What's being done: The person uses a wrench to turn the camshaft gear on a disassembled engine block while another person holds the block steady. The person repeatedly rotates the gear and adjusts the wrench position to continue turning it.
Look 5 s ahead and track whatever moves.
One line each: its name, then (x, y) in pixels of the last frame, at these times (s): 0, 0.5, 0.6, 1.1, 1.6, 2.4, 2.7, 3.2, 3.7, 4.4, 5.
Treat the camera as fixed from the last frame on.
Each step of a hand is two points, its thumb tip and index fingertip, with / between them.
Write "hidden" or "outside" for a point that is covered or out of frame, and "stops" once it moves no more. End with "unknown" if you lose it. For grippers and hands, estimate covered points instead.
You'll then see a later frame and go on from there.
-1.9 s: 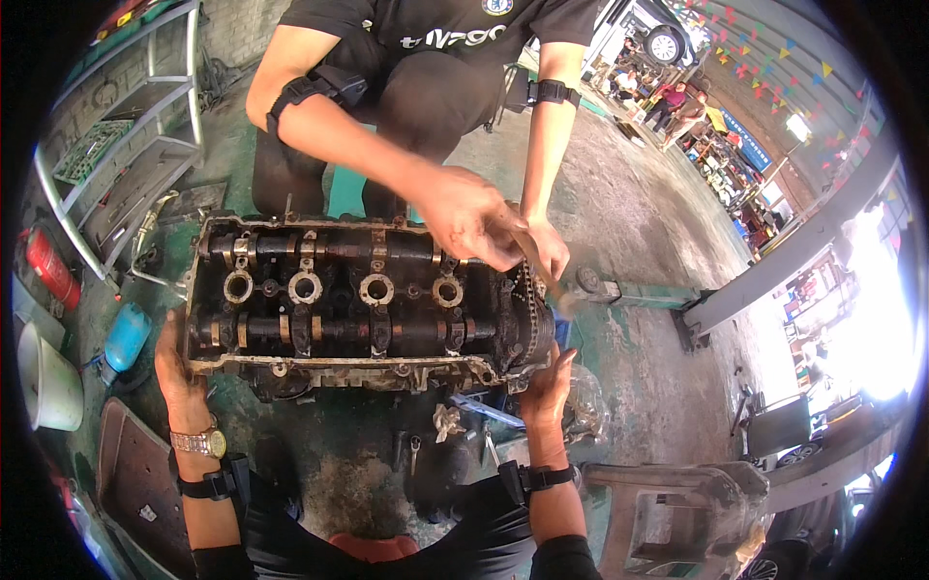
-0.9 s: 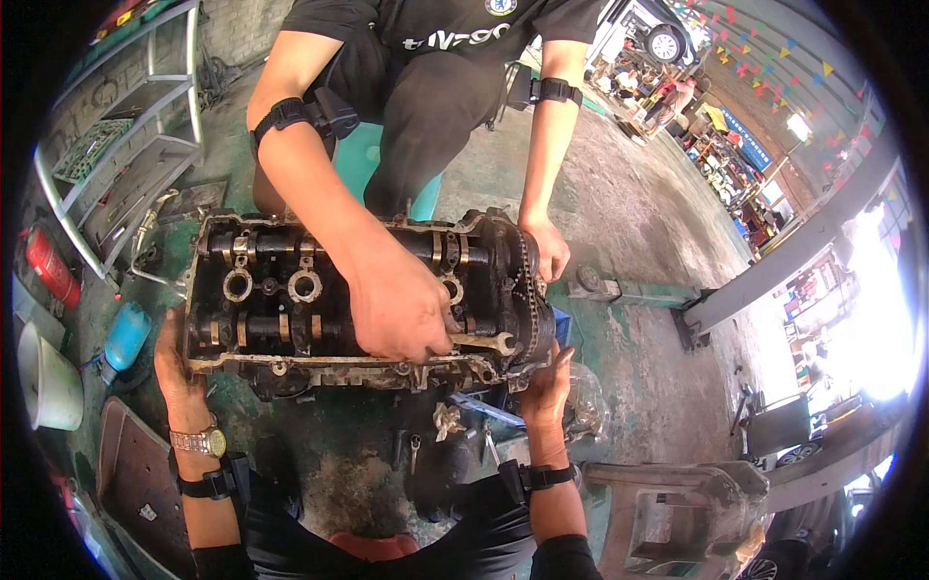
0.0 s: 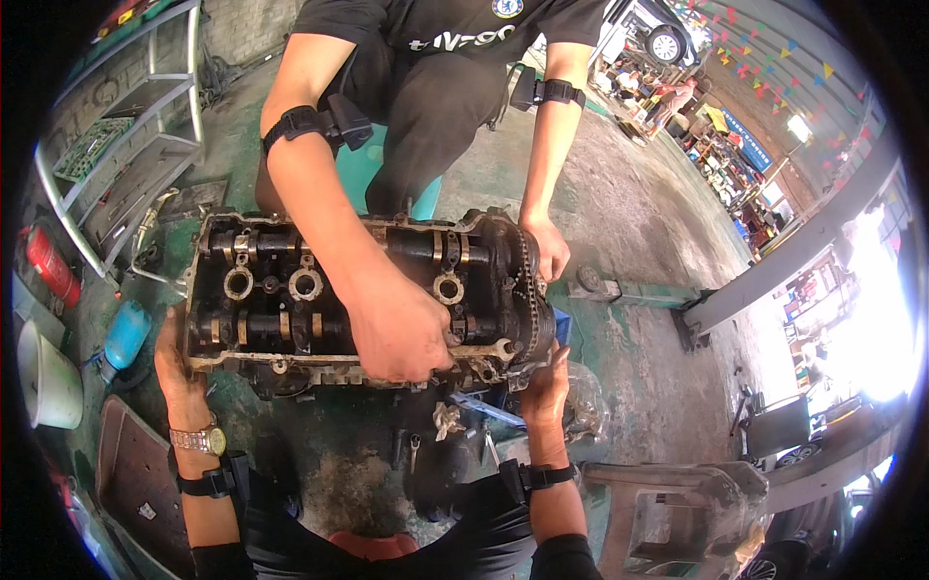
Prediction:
metal combination wrench: (447, 351) (451, 350) (455, 343) (519, 295) (501, 302) (461, 359) (460, 364) (456, 376) (468, 341) (511, 274) (446, 361)

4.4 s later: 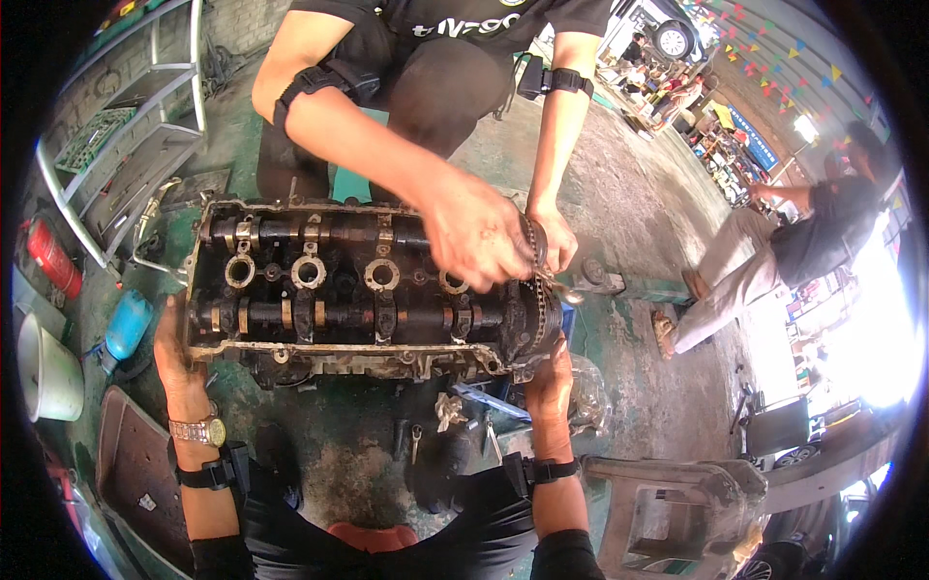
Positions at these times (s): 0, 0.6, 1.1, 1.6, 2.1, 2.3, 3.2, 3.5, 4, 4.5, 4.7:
metal combination wrench: (517, 264) (450, 352) (458, 358) (501, 291) (526, 253) (462, 327) (460, 370) (463, 371) (478, 391) (514, 280) (518, 243)

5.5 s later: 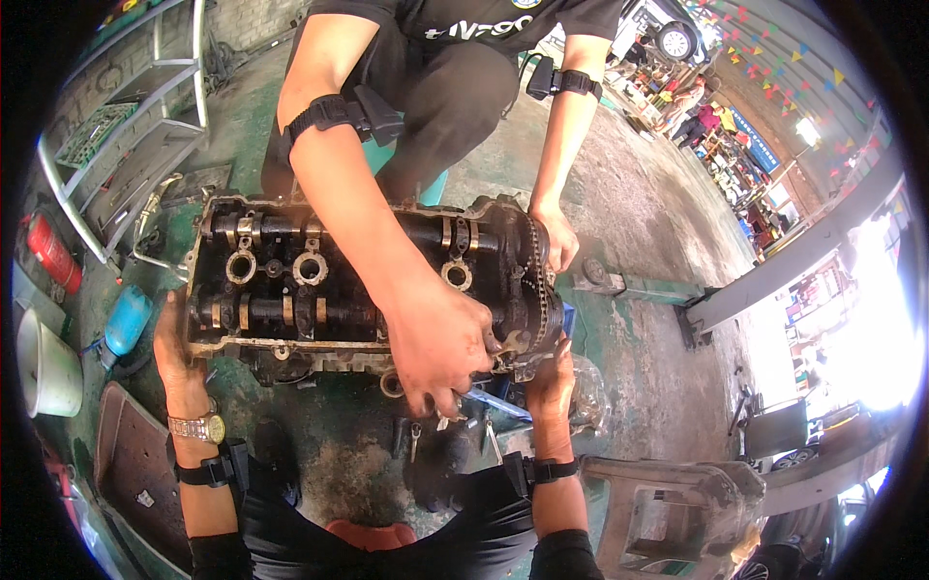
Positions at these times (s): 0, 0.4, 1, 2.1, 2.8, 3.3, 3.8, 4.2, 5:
metal combination wrench: (483, 326) (462, 372) (471, 366) (530, 260) (425, 342) (453, 347) (456, 338) (458, 340) (539, 231)

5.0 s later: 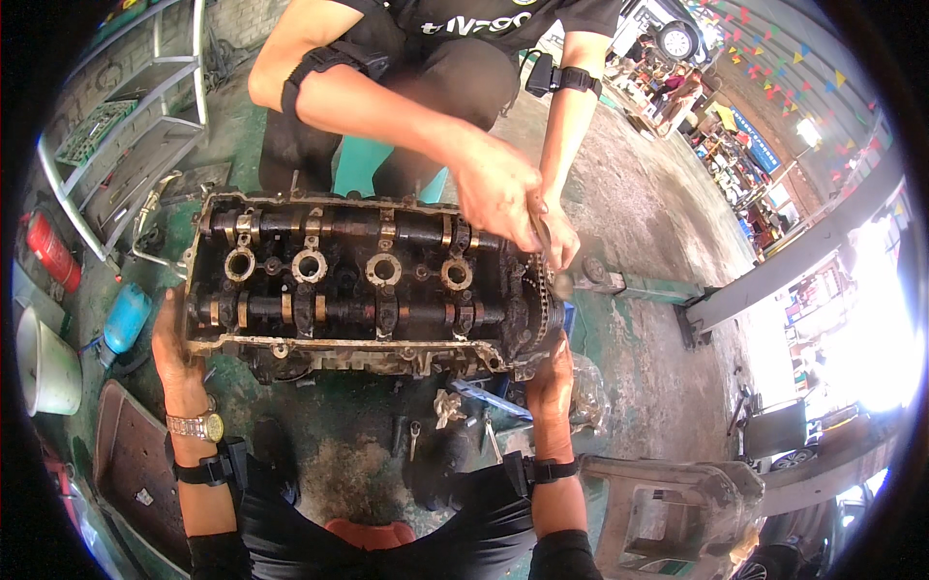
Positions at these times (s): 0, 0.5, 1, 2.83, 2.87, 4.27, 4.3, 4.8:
metal combination wrench: (540, 229) (439, 331) hidden (454, 349) (453, 349) hidden hidden (513, 261)

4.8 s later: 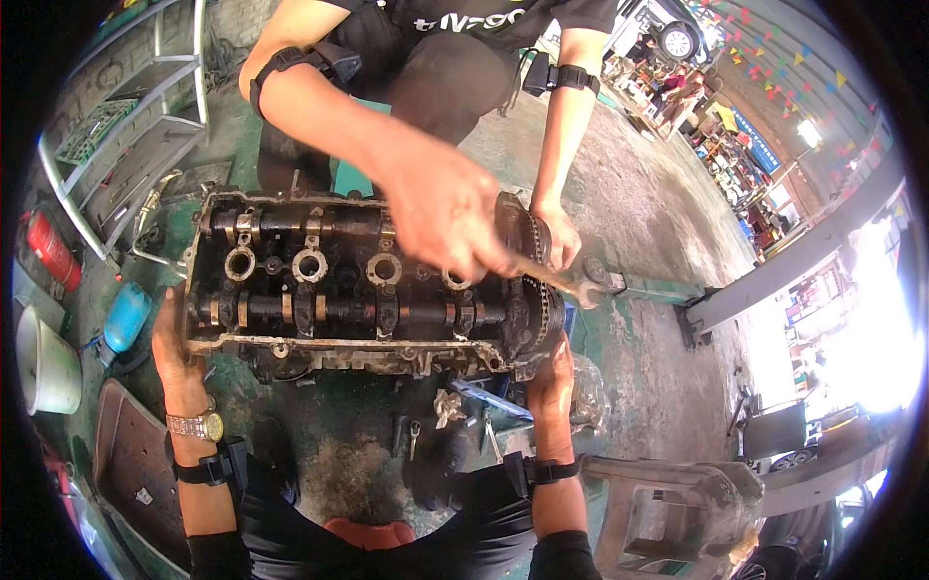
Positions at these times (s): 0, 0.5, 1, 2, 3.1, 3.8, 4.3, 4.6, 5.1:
metal combination wrench: (514, 261) (453, 341) (456, 338) (539, 219) (456, 339) (487, 294) (536, 236) (514, 298) (462, 333)

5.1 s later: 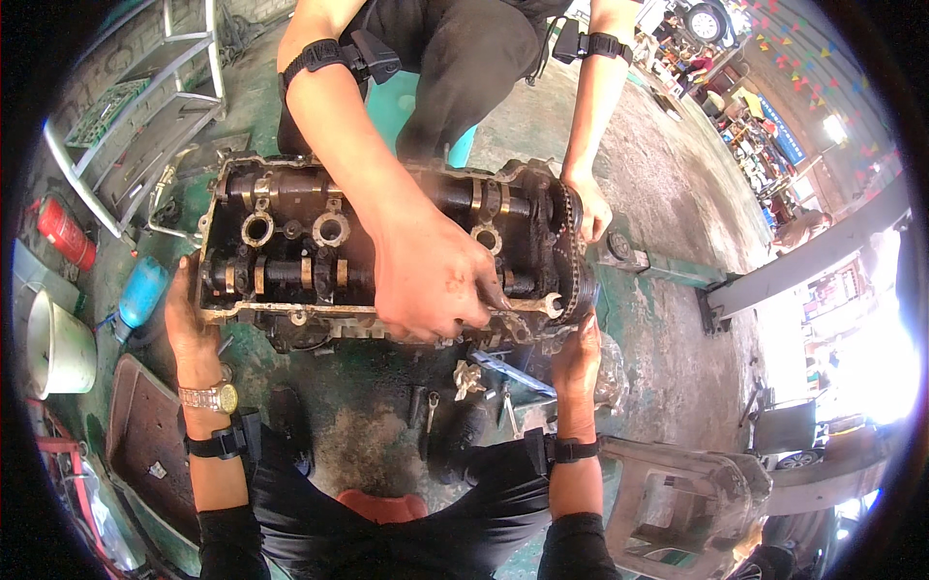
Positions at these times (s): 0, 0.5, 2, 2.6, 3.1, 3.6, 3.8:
metal combination wrench: (486, 303) (473, 309) (479, 270) (474, 263) (466, 289) (451, 290) (460, 303)
left hand: (183, 260)/(203, 248) (176, 258)/(197, 246) (180, 258)/(197, 248) (181, 265)/(201, 253) (183, 263)/(205, 252) (177, 275)/(186, 256) (178, 274)/(179, 253)
right hand: (592, 319)/(577, 294) (584, 316)/(575, 292) (581, 315)/(570, 283) stops

